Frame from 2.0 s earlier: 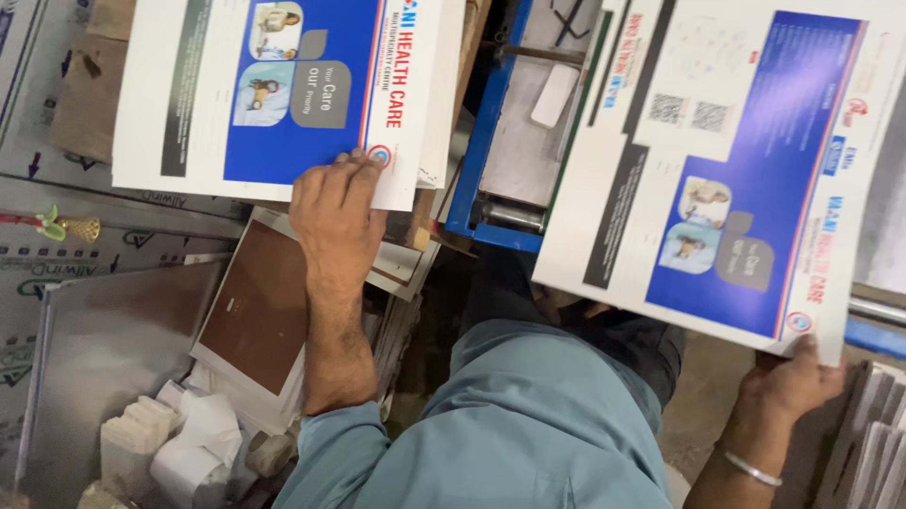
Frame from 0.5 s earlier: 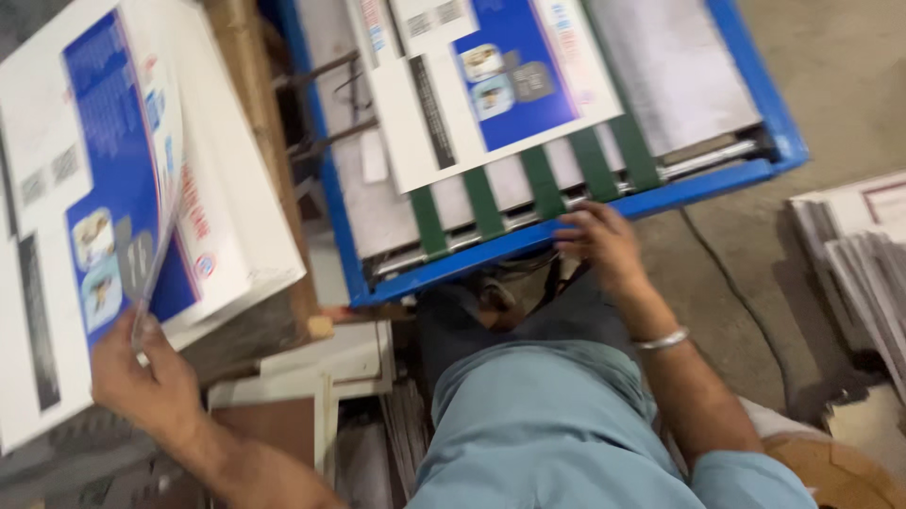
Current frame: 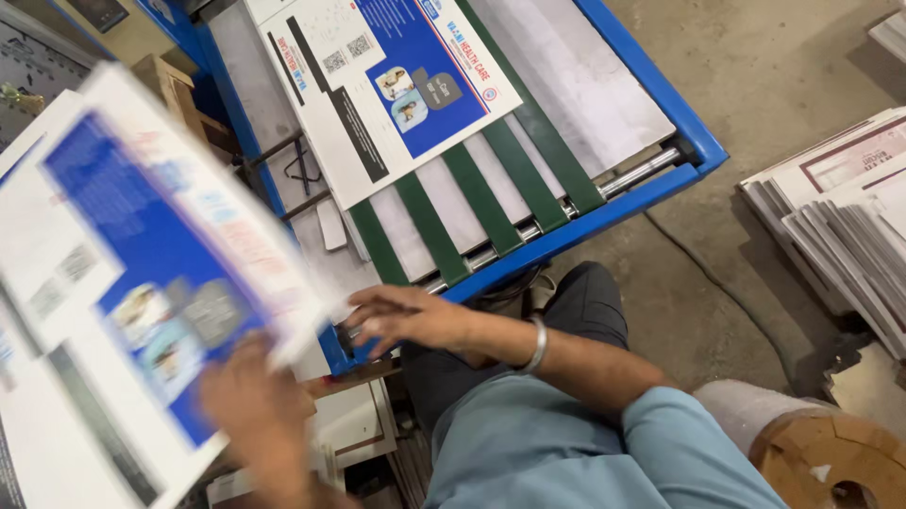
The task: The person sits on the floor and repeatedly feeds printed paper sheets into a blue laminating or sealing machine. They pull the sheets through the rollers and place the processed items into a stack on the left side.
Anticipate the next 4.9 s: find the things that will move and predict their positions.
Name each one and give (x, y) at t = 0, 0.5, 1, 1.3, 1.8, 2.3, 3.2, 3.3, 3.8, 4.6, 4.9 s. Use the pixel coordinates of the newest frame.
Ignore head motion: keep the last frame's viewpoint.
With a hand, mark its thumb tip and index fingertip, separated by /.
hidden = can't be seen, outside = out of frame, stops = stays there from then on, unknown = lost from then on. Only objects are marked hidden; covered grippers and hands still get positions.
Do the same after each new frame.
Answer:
printed health care sheet: (134, 290) (358, 172) (389, 192) (385, 190) (385, 141) (344, 102) (344, 102) (344, 102) hidden hidden hidden
printed health care sheet: hidden (64, 314) (44, 336) (44, 351) (32, 350) (47, 354) (233, 250) (288, 231) (404, 174) (354, 158) (306, 169)
printed health care sheet: hidden hidden hidden hidden hidden hidden (7, 354) (7, 354) (13, 413) (18, 423) (22, 424)
left hand: (282, 368)/(266, 337) (222, 396)/(178, 365) (205, 412)/(179, 380) (195, 395)/(178, 378) (207, 399)/(178, 383) (210, 425)/(173, 394) (387, 361)/(335, 324) (321, 384)/(261, 359) (217, 416)/(193, 390) (216, 412)/(190, 403) (201, 459)/(169, 412)
right hand: (376, 327)/(354, 306) (534, 178)/(537, 165) (599, 251)/(605, 235) (579, 216)/(585, 197) (535, 158)/(533, 148) (535, 216)/(529, 211) (448, 253)/(444, 237) (490, 217)/(490, 198) (587, 194)/(590, 173) (548, 164)/(543, 160) (522, 205)/(517, 198)

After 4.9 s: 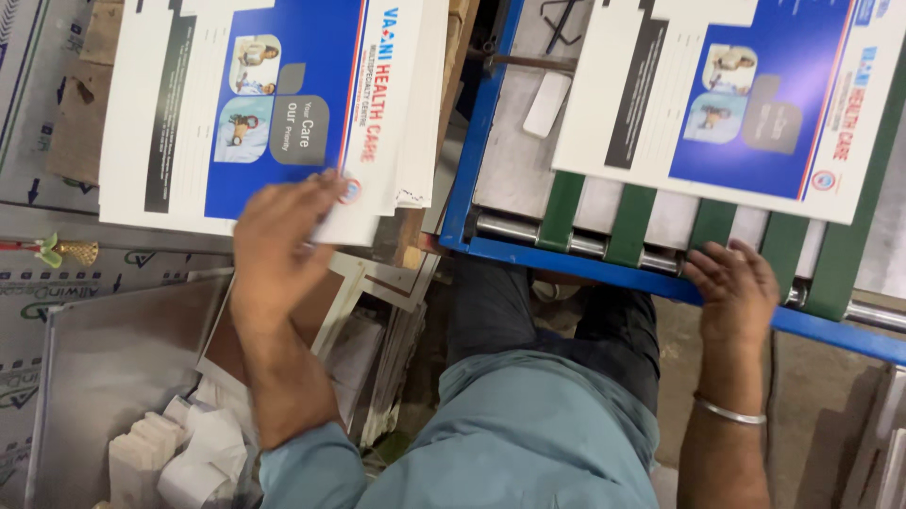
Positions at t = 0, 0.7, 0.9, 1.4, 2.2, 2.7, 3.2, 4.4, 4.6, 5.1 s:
printed health care sheet: (255, 99) (572, 137) (704, 121) (705, 163) (743, 111) (753, 66) (753, 66) hidden hidden hidden
printed health care sheet: hidden (240, 112) (240, 112) (257, 108) (295, 63) (268, 56) (439, 121) (700, 172) (709, 145) (716, 99)
printed health care sheet: hidden hidden hidden hidden hidden hidden (181, 82) (277, 101) (281, 103) (267, 108)
left hand: (324, 235)/(334, 177) (482, 268)/(460, 201) (398, 205)/(378, 149) (372, 210)/(371, 176) (368, 224)/(359, 171) (312, 228)/(324, 167) (542, 314)/(532, 238) (369, 207)/(357, 181) (370, 207)/(356, 182) (361, 219)/(357, 181)
right hand: (737, 251)/(734, 239) (719, 235)/(738, 197) (817, 248)/(846, 228) (809, 324)/(833, 302) (808, 253)/(826, 243) (766, 258)/(771, 248) (571, 248)/(564, 221) (792, 336)/(820, 316) (810, 294)/(830, 274) (815, 266)/(808, 256)

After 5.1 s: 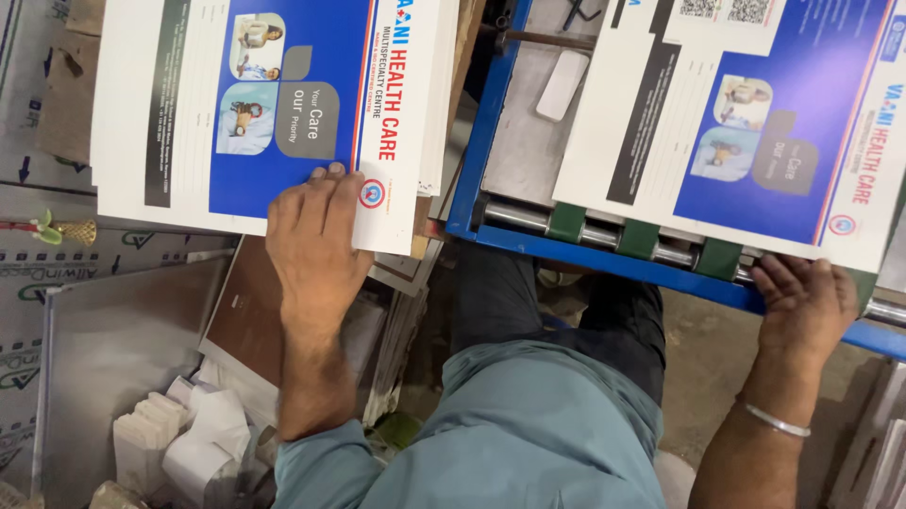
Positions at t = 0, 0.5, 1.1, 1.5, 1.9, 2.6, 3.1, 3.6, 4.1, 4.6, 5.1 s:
printed health care sheet: (262, 99) (399, 126) (713, 126) (747, 144) (710, 178) (743, 107) (820, 63) (820, 63) hidden hidden hidden
printed health care sheet: hidden (143, 92) (254, 82) (264, 84) (270, 79) (260, 89) (279, 88) (577, 128) (743, 130) (707, 170) (732, 129)
printed health care sheet: hidden hidden hidden hidden hidden hidden hidden (236, 70) (260, 80) (269, 82) (271, 85)
left hand: (363, 213)/(359, 173) (506, 252)/(513, 200) (379, 205)/(355, 145) (353, 198)/(356, 169) (360, 190)/(352, 161) (367, 199)/(351, 173) (365, 215)/(358, 174) (471, 271)/(449, 195) (351, 196)/(356, 156) (348, 195)/(358, 161) (364, 203)/(365, 173)
right hand: (826, 264)/(820, 253) (627, 275)/(610, 230) (829, 256)/(861, 231) (833, 301)/(863, 277) (793, 358)/(814, 339) (824, 258)/(823, 241) (684, 267)/(671, 240) (726, 219)/(745, 188) (844, 276)/(870, 256) (793, 352)/(819, 332) (830, 272)/(851, 251)

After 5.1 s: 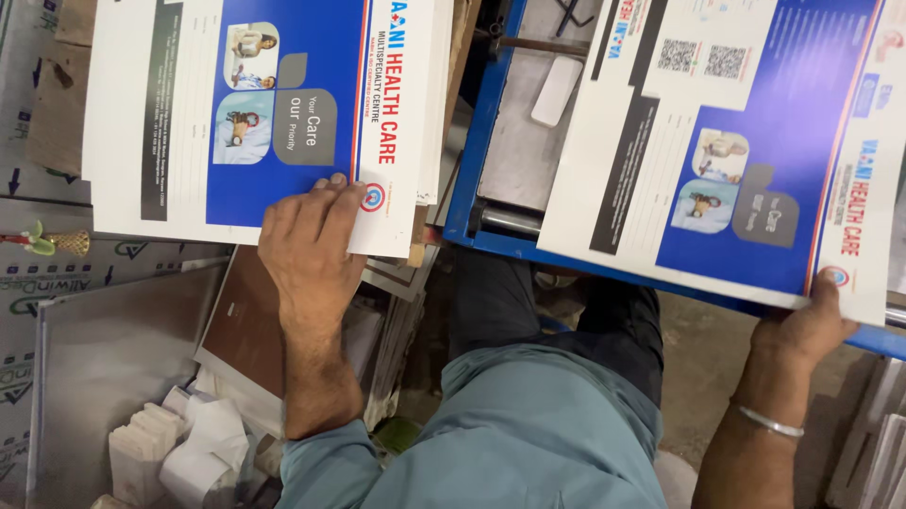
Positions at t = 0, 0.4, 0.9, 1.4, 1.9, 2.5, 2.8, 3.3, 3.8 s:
printed health care sheet: (729, 134) (733, 93) (733, 93) (733, 93) hidden hidden hidden hidden hidden
printed health care sheet: (258, 99) (246, 111) (355, 116) (655, 115) (726, 143) (722, 158) (729, 121) (734, 83) (734, 83)
printed health care sheet: hidden hidden (109, 101) (109, 101) (247, 98) (259, 91) (251, 94) (246, 103) (335, 124)
left hand: (357, 213)/(357, 184) (359, 218)/(353, 185) (471, 243)/(478, 191) (422, 224)/(395, 162) (368, 198)/(371, 167) (366, 204)/(368, 174) (368, 211)/(369, 177) (386, 211)/(359, 172) (466, 244)/(462, 185)
right hand: (828, 270)/(848, 248) (809, 265)/(804, 252) (613, 277)/(598, 233) (770, 229)/(794, 205) (829, 290)/(858, 268) (806, 314)/(833, 292) (825, 251)/(847, 237) (775, 266)/(762, 253) (592, 270)/(577, 227)

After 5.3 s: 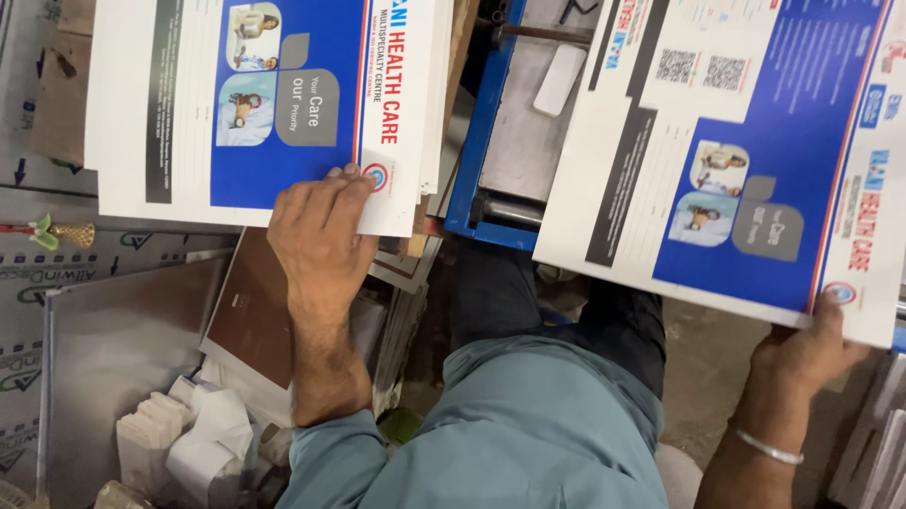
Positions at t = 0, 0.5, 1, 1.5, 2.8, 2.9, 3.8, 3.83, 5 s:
printed health care sheet: (722, 141) (732, 107) (789, 71) (789, 71) hidden hidden hidden hidden hidden
printed health care sheet: (262, 92) (255, 99) (263, 99) (518, 134) (728, 133) (733, 125) (759, 62) (759, 62) hidden
printed health care sheet: hidden hidden hidden (184, 95) (267, 87) (266, 89) (390, 107) (405, 115) (726, 162)
printed health care sheet: hidden hidden hidden hidden hidden hidden (136, 84) (136, 84) (273, 71)
left hand: (365, 210)/(365, 178) (373, 224)/(353, 175) (336, 214)/(336, 157) (494, 298)/(477, 224) (367, 195)/(367, 164) (371, 194)/(367, 164) (520, 259)/(519, 199) (539, 275)/(537, 207) (374, 187)/(375, 156)
right hand: (827, 292)/(854, 270) (823, 241)/(807, 232) (686, 244)/(672, 217) (687, 213)/(698, 183) (831, 276)/(857, 255) (834, 256)/(855, 234) (616, 273)/(591, 228) (611, 265)/(587, 224) (828, 352)/(845, 321)

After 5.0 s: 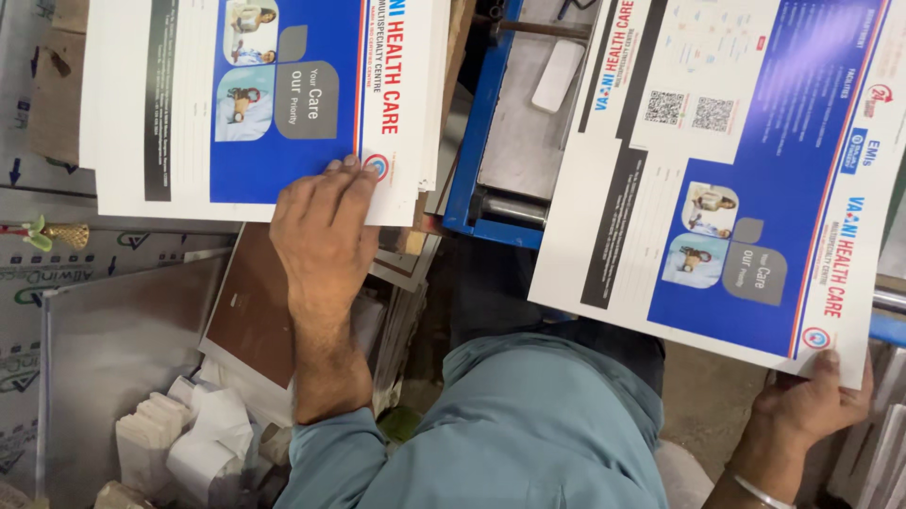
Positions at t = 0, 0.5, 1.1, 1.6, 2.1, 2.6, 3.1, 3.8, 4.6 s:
printed health care sheet: (722, 170) (728, 137) (740, 81) (740, 81) (740, 81) hidden hidden hidden hidden
printed health care sheet: (262, 88) (255, 97) (249, 104) (278, 103) (577, 139) (739, 143) (722, 153) (737, 83) (737, 83)
printed health care sheet: hidden hidden hidden hidden (208, 99) (255, 98) (261, 92) (250, 98) (571, 132)
left hand: (367, 200)/(367, 169) (363, 196)/(363, 175) (369, 212)/(351, 172) (369, 221)/(365, 161) (455, 258)/(428, 190) (366, 202)/(374, 159) (358, 205)/(366, 168) (355, 222)/(356, 171) (471, 263)/(450, 196)
right hand: (825, 356)/(842, 325) (852, 288)/(866, 260) (852, 249)/(840, 242) (651, 250)/(636, 222) (739, 207)/(761, 176) (857, 282)/(882, 267) (815, 310)/(842, 286) (807, 238)/(796, 226) (727, 213)/(743, 181)

